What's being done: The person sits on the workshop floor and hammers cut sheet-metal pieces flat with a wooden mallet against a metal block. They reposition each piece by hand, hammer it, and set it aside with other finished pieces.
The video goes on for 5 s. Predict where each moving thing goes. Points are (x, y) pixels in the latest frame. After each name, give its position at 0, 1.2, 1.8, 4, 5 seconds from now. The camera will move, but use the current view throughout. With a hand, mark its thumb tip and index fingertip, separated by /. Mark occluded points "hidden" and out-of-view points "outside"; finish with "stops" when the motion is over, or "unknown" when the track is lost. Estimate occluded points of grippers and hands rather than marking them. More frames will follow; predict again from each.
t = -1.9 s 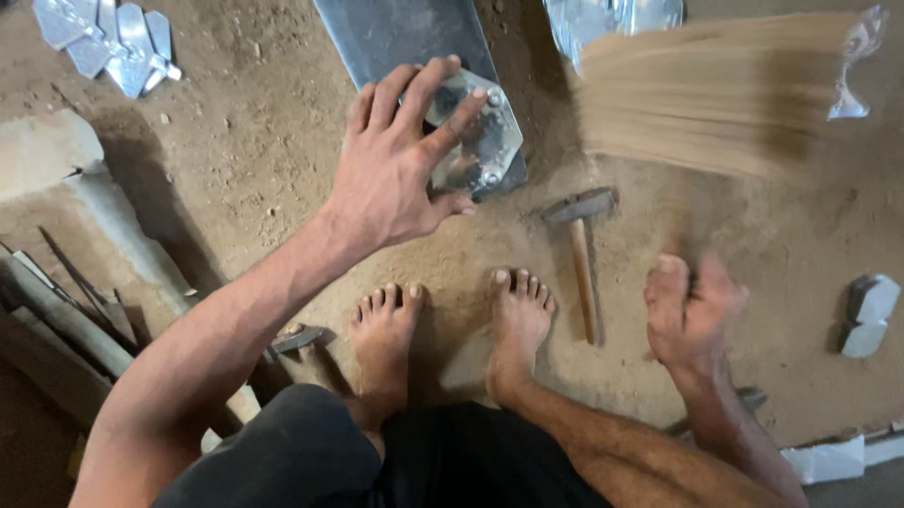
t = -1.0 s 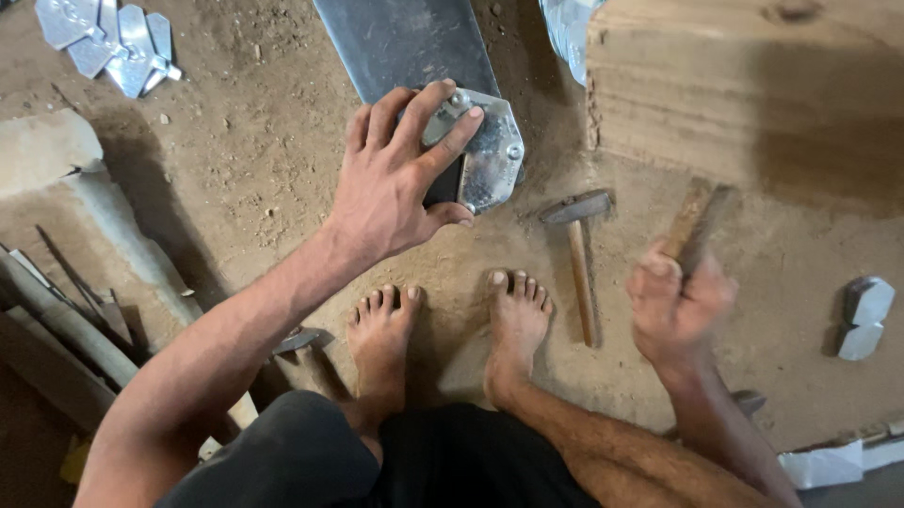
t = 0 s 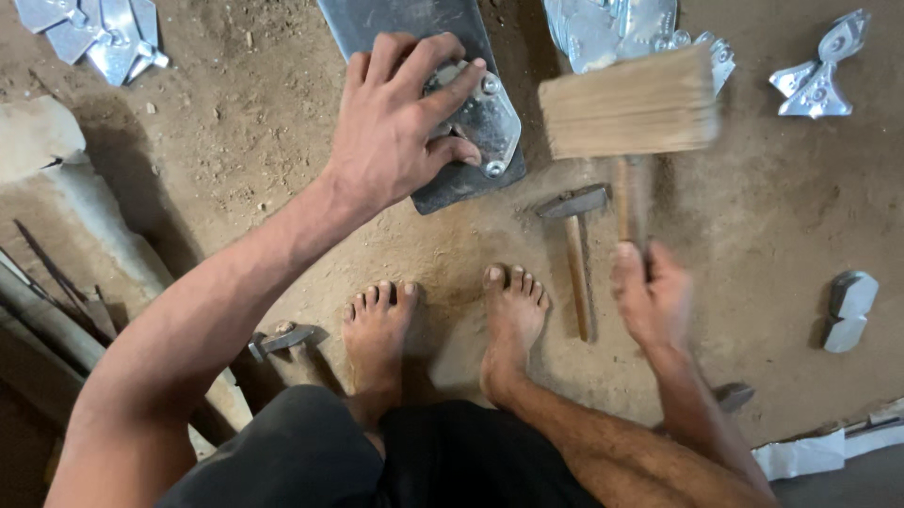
wooden mallet: (629, 116) (652, 104) (598, 92) (494, 269) (524, 256)
V-notched sheet-metal plate: (480, 121) (473, 108) (470, 104) (294, 212) (294, 212)
V-notched sheet-metal plate: hidden hidden hidden (604, 36) (420, 106)
left hand: (467, 164)/(470, 71) (475, 141)/(461, 52) (479, 138)/(460, 50) unknown
right hand: (626, 250)/(624, 271) (637, 251)/(631, 264) (618, 217)/(631, 215) (602, 102)/(612, 65) (577, 337)/(590, 320)

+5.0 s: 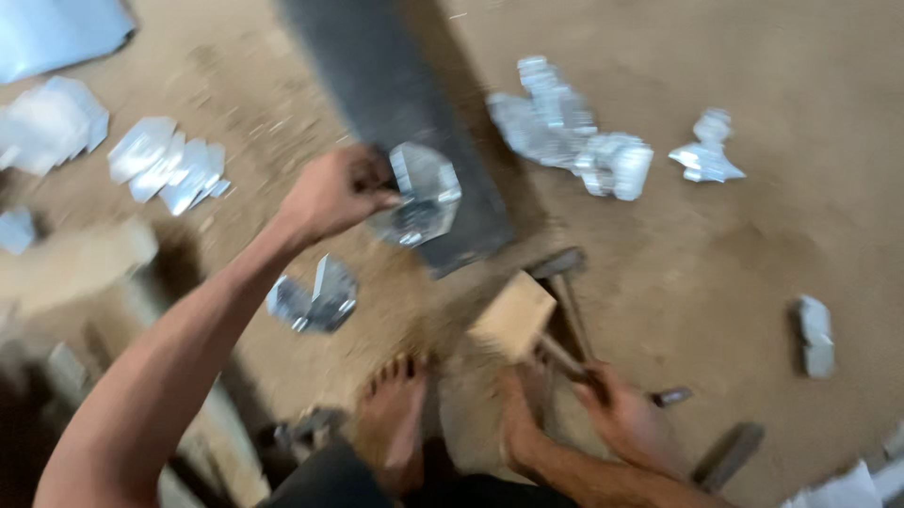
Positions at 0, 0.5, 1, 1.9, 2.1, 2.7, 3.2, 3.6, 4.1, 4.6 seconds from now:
wooden mallet: (520, 322) (457, 126) (492, 185) (542, 197) (520, 188) (623, 175) (567, 179) (506, 173) (488, 211) (472, 173)
V-notched sheet-metal plate: (421, 202) (425, 205) (440, 216) (430, 195) (427, 193) (459, 240) (450, 254) (454, 252) (461, 253) (461, 247)
left hand: (390, 205)/(375, 186) (387, 198)/(379, 195) (424, 237)/(423, 244) (405, 231)/(411, 218) (403, 226)/(411, 216) (468, 190)/(491, 167) (417, 246)/(400, 216) (422, 239)/(416, 215) (428, 237)/(419, 211) (429, 233)/(423, 210)
right hand: (583, 391)/(591, 375) (544, 225)/(540, 173) (554, 249)/(552, 203) (569, 275)/(579, 233) (569, 286)/(575, 245) (622, 291)/(632, 253) (589, 289)/(599, 249) (551, 273)/(560, 231) (540, 280)/(532, 241) (533, 266)/(531, 216)

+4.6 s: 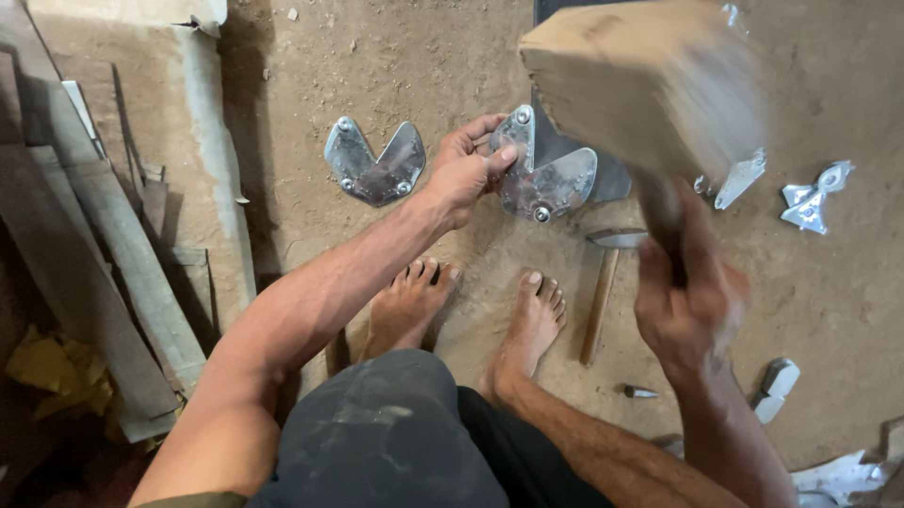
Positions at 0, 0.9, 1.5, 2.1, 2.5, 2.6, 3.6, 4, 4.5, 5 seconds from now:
wooden mallet: (643, 106) (557, 179) (572, 112) (676, 154) (702, 139) (750, 151) (776, 145) (771, 149) (673, 168) (760, 200)
V-notched sheet-metal plate: (540, 179) (523, 199) (539, 183) (579, 156) (580, 144) (580, 144) (590, 137) (591, 136) (588, 153) (590, 149)
left hand: (516, 149)/(518, 121) (511, 152)/(514, 130) (509, 149)/(511, 124) (522, 190)/(573, 138) (537, 192)/(580, 130) (537, 192)/(578, 130) (547, 196)/(587, 120) (546, 196)/(587, 119) (556, 203)/(617, 113) (555, 204)/(614, 111)
right hand: (636, 235)/(676, 183) (614, 254)/(628, 213) (631, 224)/(650, 181) (652, 263)/(667, 231) (670, 258)/(696, 222) (685, 260)/(726, 223) (706, 259)/(744, 222) (695, 247)/(743, 211) (647, 270)/(671, 241) (696, 298)/(728, 265)

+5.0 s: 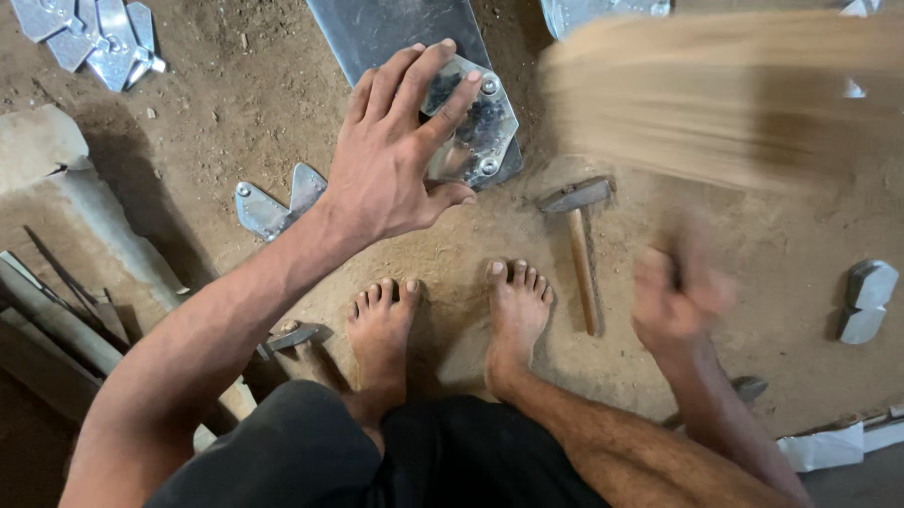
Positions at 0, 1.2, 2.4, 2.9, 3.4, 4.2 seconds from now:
wooden mallet: (706, 110) (635, 93) (621, 110) (620, 75) (748, 98) (711, 74)
V-notched sheet-metal plate: (475, 127) (476, 136) (471, 118) (475, 108) (478, 103) (472, 96)
left hand: (468, 195)/(475, 80) (453, 215)/(465, 103) (457, 158)/(457, 72) (462, 145)/(465, 64) (463, 140)/(470, 59) (474, 129)/(451, 42)
right hand: (660, 250)/(689, 201) (630, 231)/(656, 180) (621, 237)/(645, 190) (638, 230)/(663, 177) (664, 235)/(693, 187) (652, 220)/(693, 162)

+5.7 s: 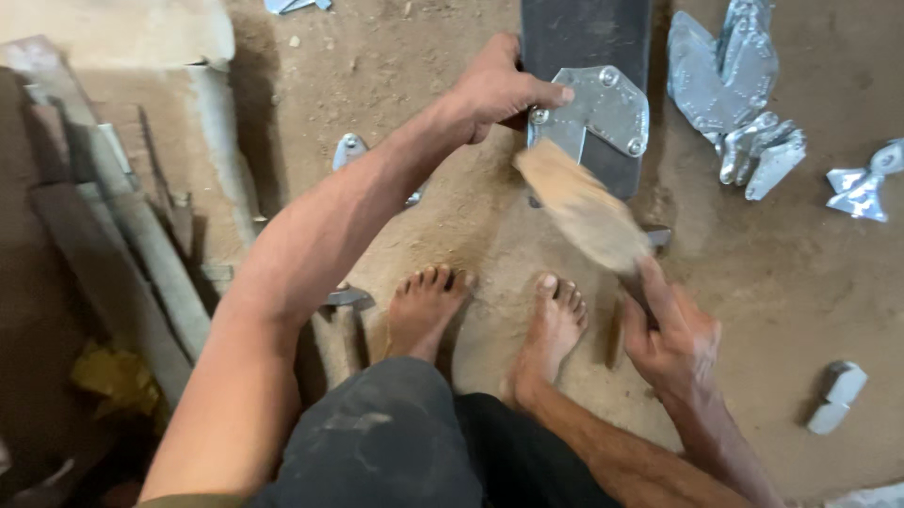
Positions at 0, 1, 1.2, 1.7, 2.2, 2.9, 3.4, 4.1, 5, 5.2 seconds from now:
wooden mallet: (586, 212) (561, 287) (561, 287) (561, 287) (561, 287) (561, 287) (561, 287) (557, 283) (649, 54) (643, 91)
V-notched sheet-metal plate: (593, 113) (384, 205) stops
V-notched sheet-metal plate: hidden hidden hidden hidden hidden (736, 81) (707, 79) (545, 159) (559, 127) (553, 135)
left hand: (563, 93)/(549, 79) (339, 222)/(359, 182) (494, 301)/(484, 267) (415, 129)/(416, 159) (409, 86)/(420, 121) (484, 452)/(565, 382) (440, 285)/(457, 264) (507, 154)/(510, 142) (517, 132)/(504, 141) (527, 159)/(513, 174)
right hand: (638, 311)/(654, 288) outside (751, 335)/(728, 290) (754, 215)/(735, 212) (759, 186)/(738, 189) (760, 190)/(789, 166) (691, 133)/(704, 84) (575, 301)/(592, 275) (673, 209)/(701, 157) (682, 235)/(707, 187)

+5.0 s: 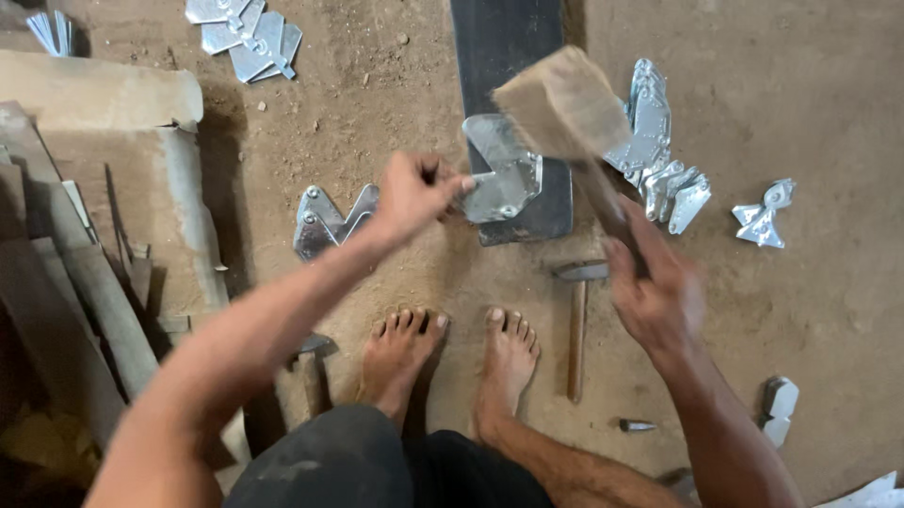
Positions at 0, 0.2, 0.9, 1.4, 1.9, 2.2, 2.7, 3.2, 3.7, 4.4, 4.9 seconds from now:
wooden mallet: (568, 116) (568, 145) (581, 184) (579, 190) (705, 189) (659, 173) (593, 146) (576, 182) (561, 167) (509, 171) (515, 156)
V-notched sheet-metal plate: (503, 176) (498, 183) (495, 165) (491, 159) (515, 215) (479, 216) (494, 220) stops
left hand: (467, 182)/(457, 190) (478, 205)/(467, 219) (465, 186)/(474, 179) (457, 181)/(454, 162) (514, 191)/(532, 160) (463, 206)/(453, 170) (473, 200)/(470, 164) stops
right hand: (605, 243)/(621, 198) (617, 265)/(630, 222) (607, 295)/(629, 261) (607, 307)/(617, 286) (656, 303)/(642, 312) (631, 300)/(630, 284) (613, 285)/(627, 254) (593, 275)/(609, 241) (584, 277)/(593, 245) (580, 280)/(594, 243) (581, 267)/(592, 233)

